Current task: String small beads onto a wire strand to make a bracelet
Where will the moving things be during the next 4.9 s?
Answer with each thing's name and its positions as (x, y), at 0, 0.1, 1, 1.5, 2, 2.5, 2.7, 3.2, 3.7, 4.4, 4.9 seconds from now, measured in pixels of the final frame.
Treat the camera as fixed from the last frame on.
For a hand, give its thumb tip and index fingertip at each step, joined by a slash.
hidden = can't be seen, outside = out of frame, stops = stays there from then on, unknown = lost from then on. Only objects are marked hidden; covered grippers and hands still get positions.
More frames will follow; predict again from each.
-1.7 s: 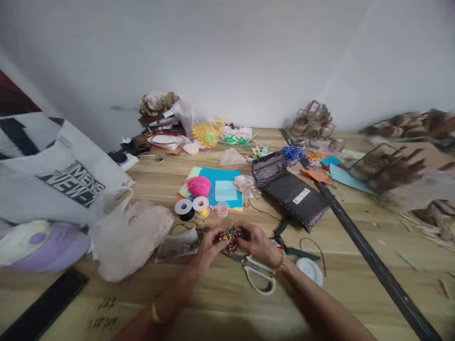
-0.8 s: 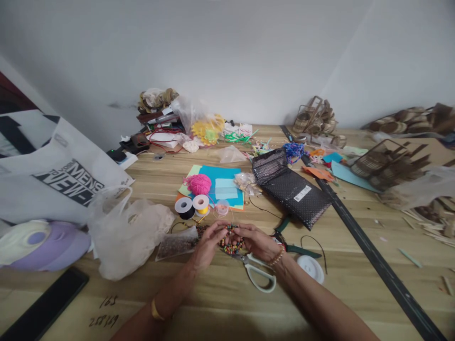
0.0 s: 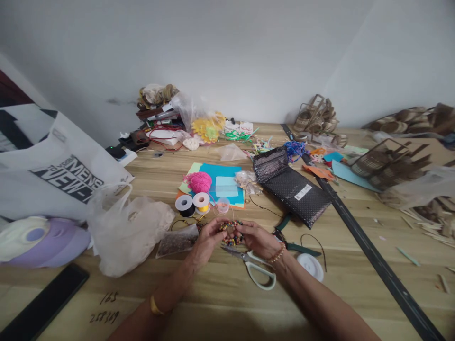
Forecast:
bunch of multicolored bead bracelets: (231, 232) (232, 231) (233, 232) (249, 219) (259, 210) stops
left hand: (230, 233)/(230, 222) (229, 232)/(229, 220) (226, 225)/(229, 223) (229, 229)/(232, 225) (230, 230)/(231, 229) (228, 228)/(228, 227) (228, 228)/(228, 227) (214, 215)/(216, 226) (200, 237)/(204, 237) (204, 254)/(210, 238) (204, 271)/(211, 270)
right hand: (236, 228)/(236, 233) (237, 224)/(237, 230) (236, 225)/(236, 231) (248, 211)/(244, 212) (264, 209)/(257, 204) (259, 212)/(252, 208) (253, 225)/(248, 215) (202, 296)/(198, 272) (205, 299)/(198, 278) (204, 294)/(198, 279) (233, 236)/(236, 238)

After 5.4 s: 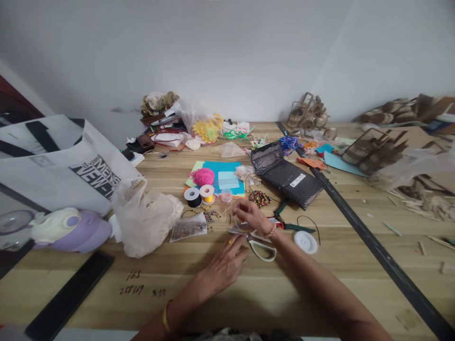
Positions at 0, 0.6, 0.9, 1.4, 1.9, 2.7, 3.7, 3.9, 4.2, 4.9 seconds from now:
thin clear beading strand: (232, 214) (231, 213) (233, 214) (238, 208) (239, 208) (235, 205) (242, 201) (246, 201) (254, 200) (244, 228)
left hand: (244, 260)/(250, 256) (251, 259)/(259, 255) (238, 234)/(245, 231) (230, 219)/(241, 214) (237, 220)/(244, 219) (233, 207)/(239, 206) (236, 208)/(236, 215) stops
right hand: (232, 209)/(234, 215) (234, 209)/(237, 215) (237, 219)/(239, 222) (243, 218)/(246, 219) (244, 208)/(250, 216) (234, 207)/(242, 215) (247, 204)/(257, 213) (257, 200)/(267, 211) (273, 200)/(279, 212) (331, 246)/(307, 250)

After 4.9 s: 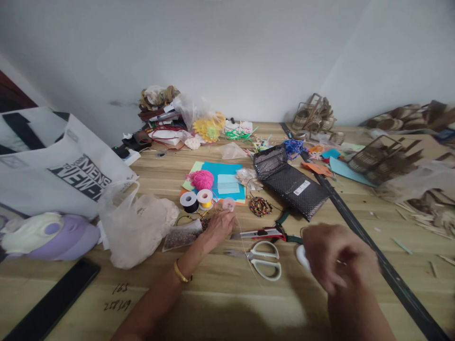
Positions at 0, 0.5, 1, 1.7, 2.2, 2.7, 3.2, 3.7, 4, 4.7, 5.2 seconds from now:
thin clear beading strand: (245, 252) (232, 240) (231, 241) (254, 229) (252, 236) (244, 249) (235, 225) (233, 225) (240, 220) (214, 244) (216, 237)
left hand: (234, 217)/(234, 223) (235, 220)/(233, 225) (232, 220)/(235, 222) (234, 217)/(234, 222) (230, 222)/(236, 220) (253, 251)/(258, 238) (234, 229)/(233, 235) (237, 231)/(238, 237) (213, 223)/(215, 223) (209, 226)/(211, 229) (207, 224)/(210, 224)
right hand: (355, 291)/(317, 281) (235, 233)/(236, 232) (233, 222)/(239, 220) (277, 230)/(275, 233) (276, 244)/(271, 259) (253, 252)/(252, 266) (247, 210)/(245, 213) (232, 221)/(233, 227) (240, 217)/(241, 222) (221, 246)/(218, 248) (222, 241)/(220, 243)

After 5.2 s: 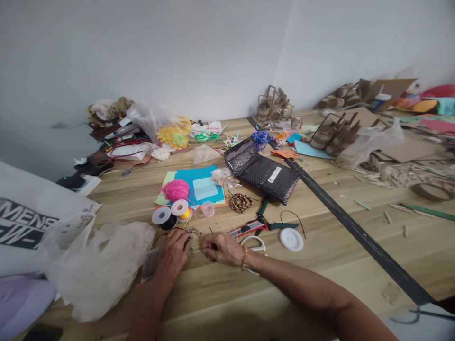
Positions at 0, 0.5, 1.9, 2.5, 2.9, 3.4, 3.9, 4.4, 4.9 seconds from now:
left hand: (189, 238)/(193, 236) (187, 239)/(193, 238) (192, 238)/(197, 241) (198, 241)/(198, 242) (200, 241)/(200, 240) (201, 242)/(201, 241) (203, 244)/(203, 243) (206, 245)/(205, 247) (205, 244)/(204, 248)

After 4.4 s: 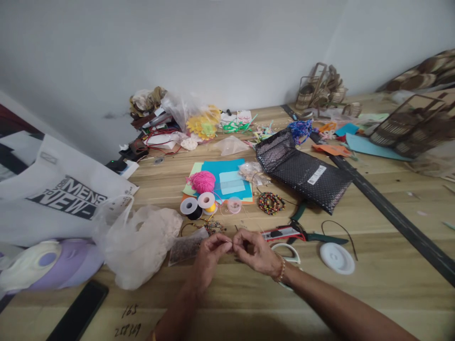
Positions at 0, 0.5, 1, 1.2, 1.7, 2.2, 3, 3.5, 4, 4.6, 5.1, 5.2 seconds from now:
thin clear beading strand: (232, 244) (231, 244) (230, 242) (229, 242) (228, 243) (227, 236) (227, 236) (227, 242) (229, 244) stops
left hand: (233, 245)/(231, 246) (231, 243)/(230, 247) (223, 238)/(221, 241) (223, 237)/(221, 240) (227, 242)/(228, 244) (216, 239)/(218, 239) unknown
right hand: (234, 250)/(235, 251) (231, 249)/(234, 250) (241, 227)/(241, 235) (241, 227)/(241, 234) (229, 246)/(229, 244) (231, 239)/(235, 245) (231, 239)/(235, 245) (232, 244)/(234, 248) (231, 245)/(234, 249) stops

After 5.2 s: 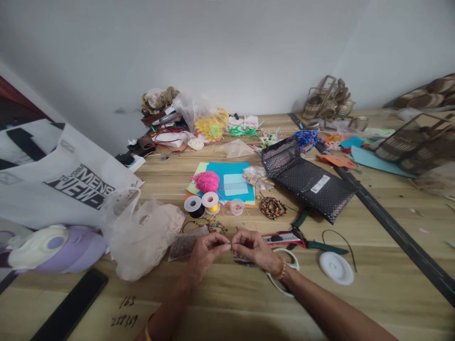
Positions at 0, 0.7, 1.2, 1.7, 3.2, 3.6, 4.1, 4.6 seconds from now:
thin clear beading strand: (231, 246) (230, 241) (230, 244) (240, 230) (234, 237) stops
left hand: (231, 247)/(229, 247) (226, 242)/(227, 244) (230, 244)/(230, 246) (220, 231)/(224, 232) (230, 234)/(229, 234) (231, 236)/(229, 236) (233, 239)/(231, 238) (233, 236)/(232, 242)
right hand: (232, 247)/(234, 250) (234, 237)/(233, 237) (231, 248)/(230, 246) (242, 227)/(242, 231) (237, 238)/(239, 244) (237, 237)/(239, 242) (235, 238)/(237, 243) (237, 233)/(239, 242)

